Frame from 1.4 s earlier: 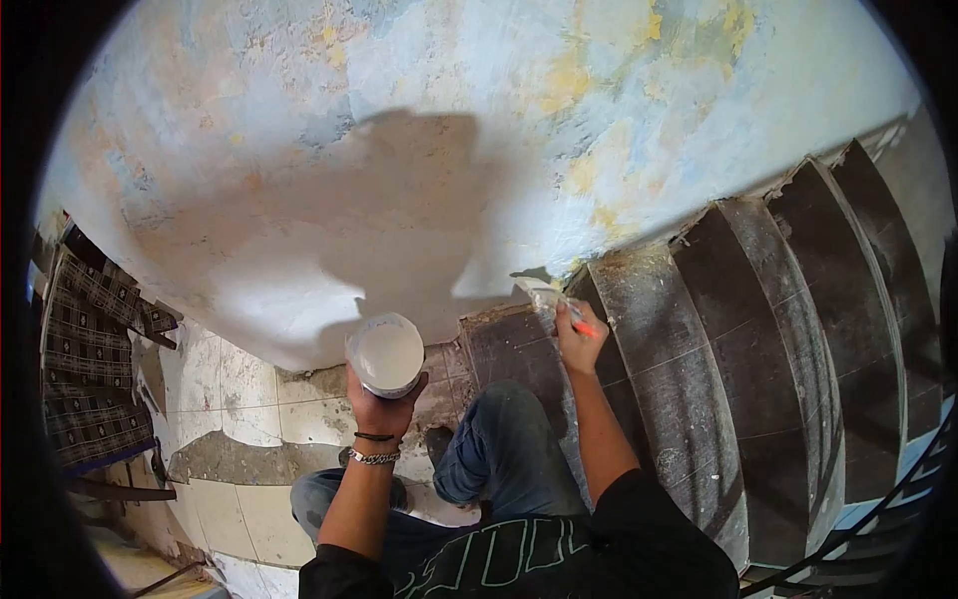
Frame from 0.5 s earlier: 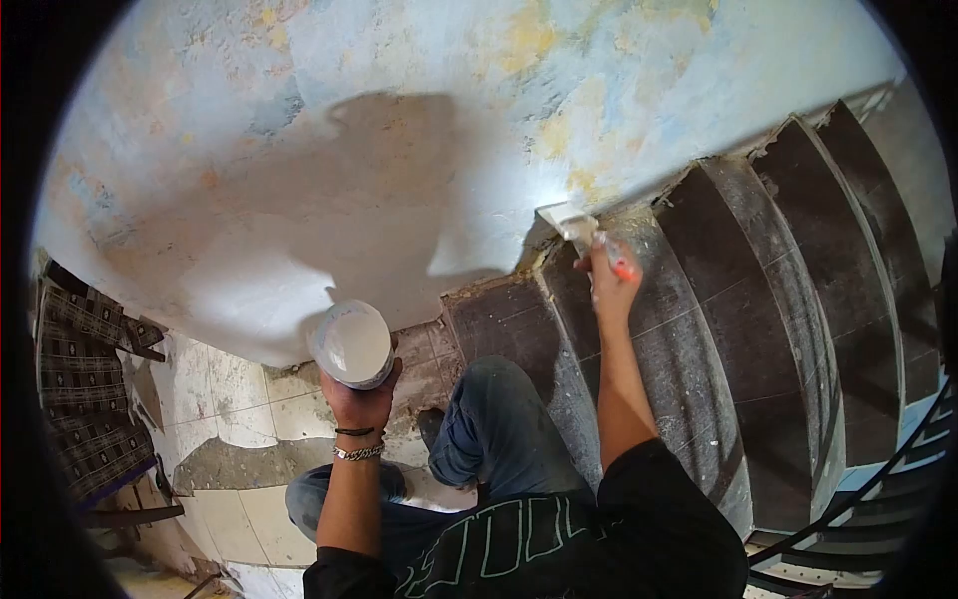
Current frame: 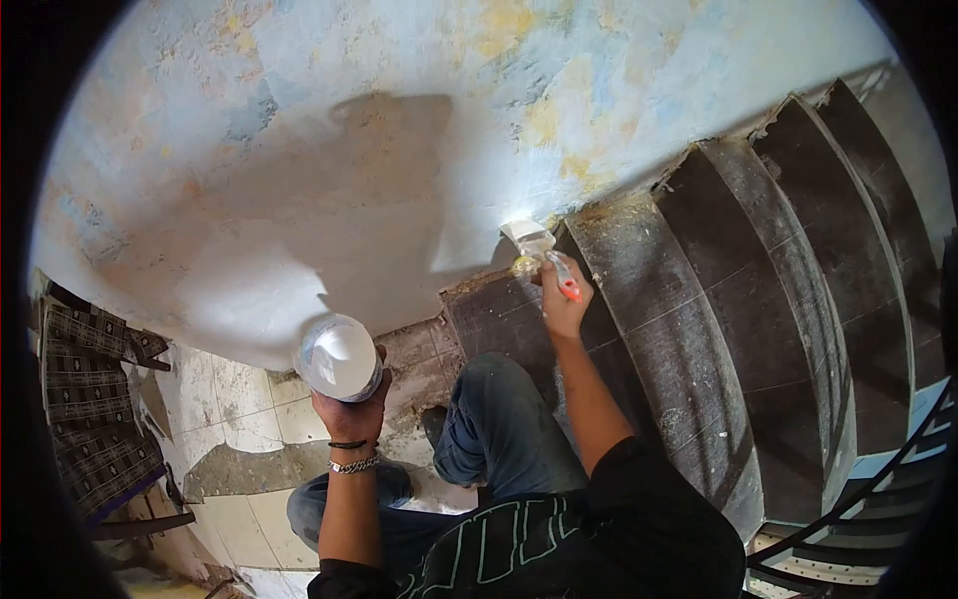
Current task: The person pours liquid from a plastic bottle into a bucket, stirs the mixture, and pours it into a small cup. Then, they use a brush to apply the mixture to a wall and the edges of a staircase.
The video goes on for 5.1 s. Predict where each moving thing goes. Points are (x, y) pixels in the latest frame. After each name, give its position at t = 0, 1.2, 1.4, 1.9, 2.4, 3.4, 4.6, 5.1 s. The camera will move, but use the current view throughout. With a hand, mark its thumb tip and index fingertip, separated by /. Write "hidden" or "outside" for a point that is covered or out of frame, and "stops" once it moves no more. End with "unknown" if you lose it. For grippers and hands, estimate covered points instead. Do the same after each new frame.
paintbrush with orange-tipped handle: (543, 256) (545, 275) (546, 276) (530, 272) (544, 271) (538, 265) stops
right hand: (546, 264)/(548, 257) (544, 275)/(543, 272) (547, 280)/(546, 277) (532, 276)/(532, 273) (543, 274)/(543, 270) (538, 272)/(541, 263) stops

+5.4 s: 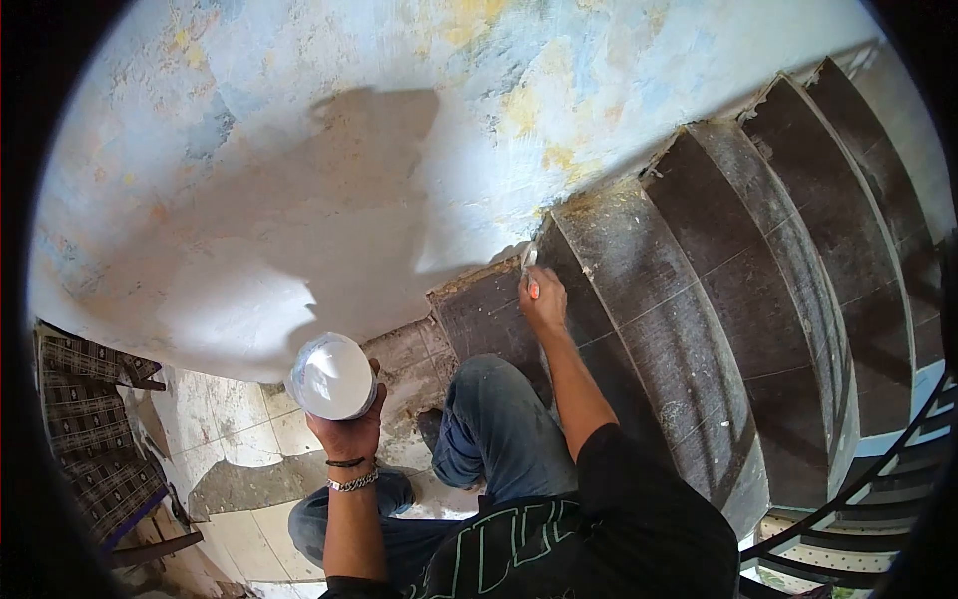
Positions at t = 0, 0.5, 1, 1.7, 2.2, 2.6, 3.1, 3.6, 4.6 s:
small white plastic cup: (332, 377) (330, 380) (331, 378) (335, 370) (384, 350) (399, 361) (392, 356) (378, 368) (368, 371)
paintbrush with orange-tipped handle: (530, 270) (533, 260) (531, 276) (533, 234) (501, 291) (433, 356) (437, 352) (425, 365) (416, 367)
left hand: (307, 383)/(330, 354) (306, 385)/(328, 356) (305, 385)/(327, 354) (306, 378)/(332, 347) (336, 353)/(370, 326) (355, 356)/(394, 326) (422, 368)/(403, 331) (394, 377)/(381, 341) (401, 377)/(380, 346)
right hand: (525, 277)/(530, 269) (529, 268)/(535, 261) (530, 282)/(534, 273) (532, 234)/(531, 229) (570, 299)/(552, 284) (430, 372)/(431, 338) (592, 212)/(599, 191) (621, 195)/(639, 178) (601, 199)/(632, 184)

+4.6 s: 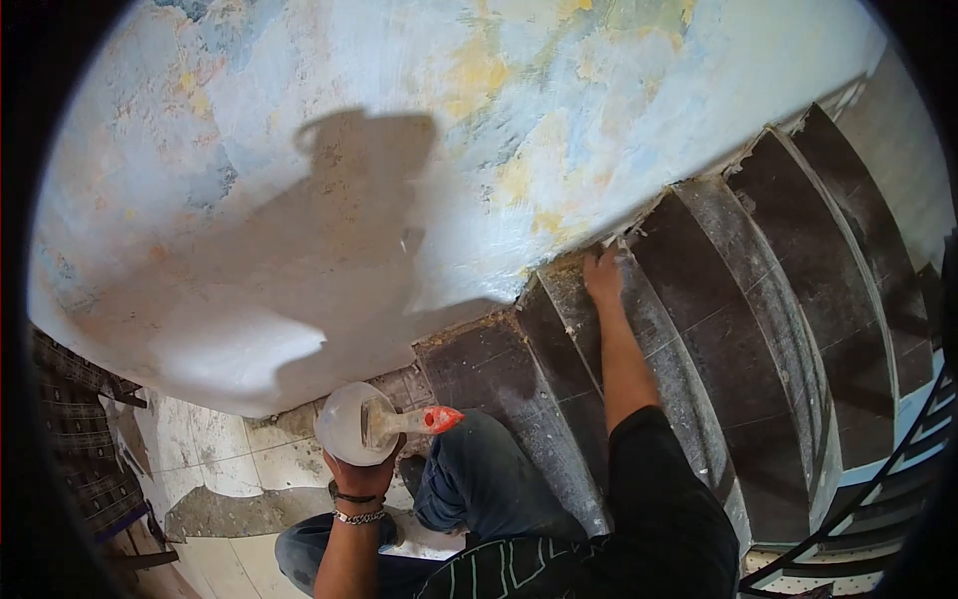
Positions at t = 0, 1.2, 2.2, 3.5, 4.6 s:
left hand: (390, 432)/(370, 400) (354, 429)/(373, 396) (329, 432)/(345, 401) (320, 432)/(354, 403) (324, 431)/(361, 399)
right hand: (586, 258)/(617, 243) (570, 272)/(581, 248) (558, 291)/(547, 280) (599, 339)/(595, 323) (569, 311)/(566, 291)

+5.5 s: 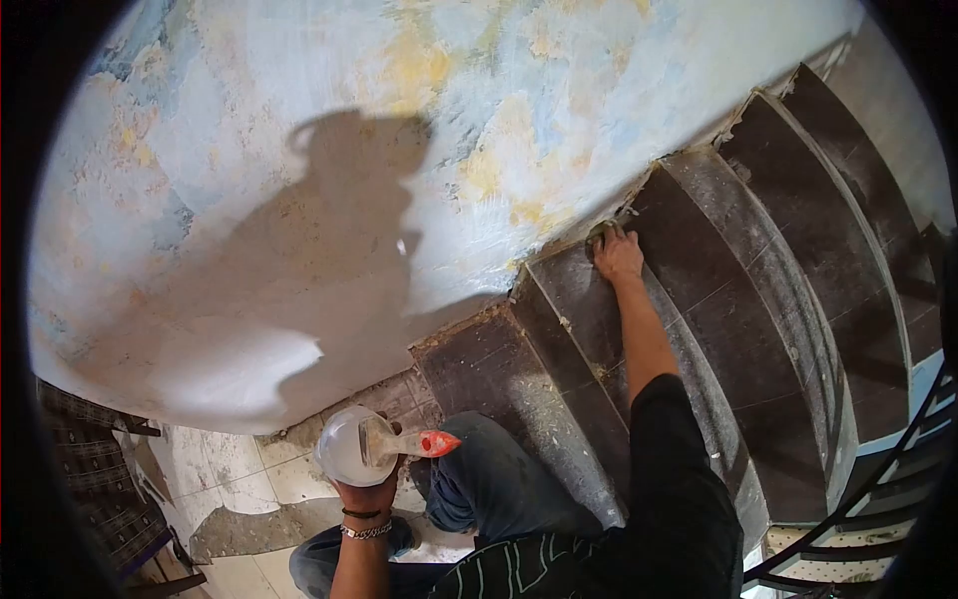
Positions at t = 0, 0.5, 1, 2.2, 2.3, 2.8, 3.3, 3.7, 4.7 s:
small white plastic cup: (358, 446) (363, 446) (364, 446) (363, 441) (364, 442) (356, 437) (382, 418) (381, 417) (392, 416)
paintbrush with orange-tipped handle: (403, 443) (409, 444) (410, 445) (411, 439) (413, 441) (396, 439) (418, 443) (415, 446) (432, 433)
left hand: (328, 455)/(355, 417) (326, 449)/(359, 414) (329, 442)/(361, 412) (329, 444)/(360, 410) (327, 441)/(360, 409) (322, 430)/(359, 397) (354, 391)/(393, 372) (358, 385)/(394, 367) (376, 405)/(399, 378)
right hand: (597, 242)/(608, 231) (603, 240)/(614, 222) (606, 238)/(616, 222) (555, 323)/(554, 287) (555, 374)/(542, 347) (541, 319)/(536, 293) (595, 370)/(593, 344) stops

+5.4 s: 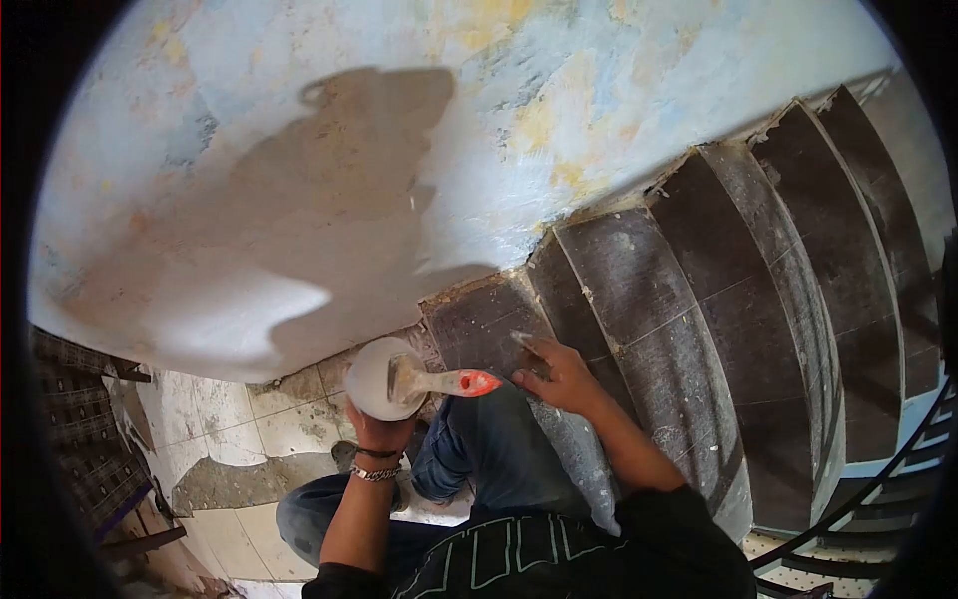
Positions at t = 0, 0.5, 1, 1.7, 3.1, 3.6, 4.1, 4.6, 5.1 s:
small white plastic cup: (386, 380) (423, 363) (422, 349) (401, 329) (384, 326) (386, 327) (381, 336) stops
paintbrush with orange-tipped handle: (434, 382) (467, 360) (463, 327) (442, 289) (497, 306) (627, 174) (604, 207) (618, 174) (701, 91)
left hand: (377, 382)/(387, 352) (368, 349)/(418, 331) (373, 342)/(418, 318) (354, 335)/(393, 309) (338, 333)/(375, 303) (342, 334)/(377, 308) (339, 341)/(372, 315) stops
right hand: (514, 387)/(520, 346) (480, 348)/(483, 351) (481, 294)/(494, 303) (502, 287)/(499, 264) (547, 303)/(546, 290) (684, 206)/(668, 186) (628, 224)/(617, 211) (639, 195)/(636, 185) (759, 138)/(746, 120)

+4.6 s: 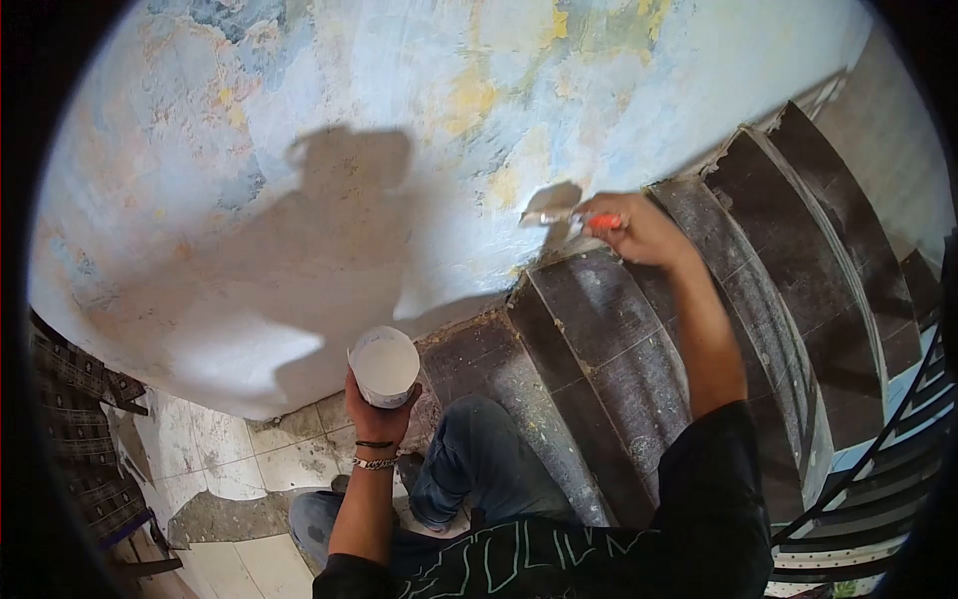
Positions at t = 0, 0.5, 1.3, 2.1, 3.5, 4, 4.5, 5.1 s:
small white plastic cup: (383, 367) (383, 366) (376, 369) (373, 374) (362, 398) (366, 400) stops
paintbrush with orange-tipped handle: (569, 220) (614, 154) (641, 243) (535, 277) (507, 311) (531, 302) (541, 303) (567, 290)
left hand: (349, 370)/(377, 349) (349, 370)/(378, 349) (346, 375)/(374, 352) (342, 378)/(371, 355) (334, 406)/(362, 379) (337, 405)/(366, 378) stops
right hand: (586, 235)/(584, 228) (661, 180)/(650, 169) (670, 240)/(664, 239) (546, 275)/(545, 278) (512, 318)/(517, 315) (532, 314)/(536, 306) (541, 320)/(543, 316) (578, 300)/(575, 298)

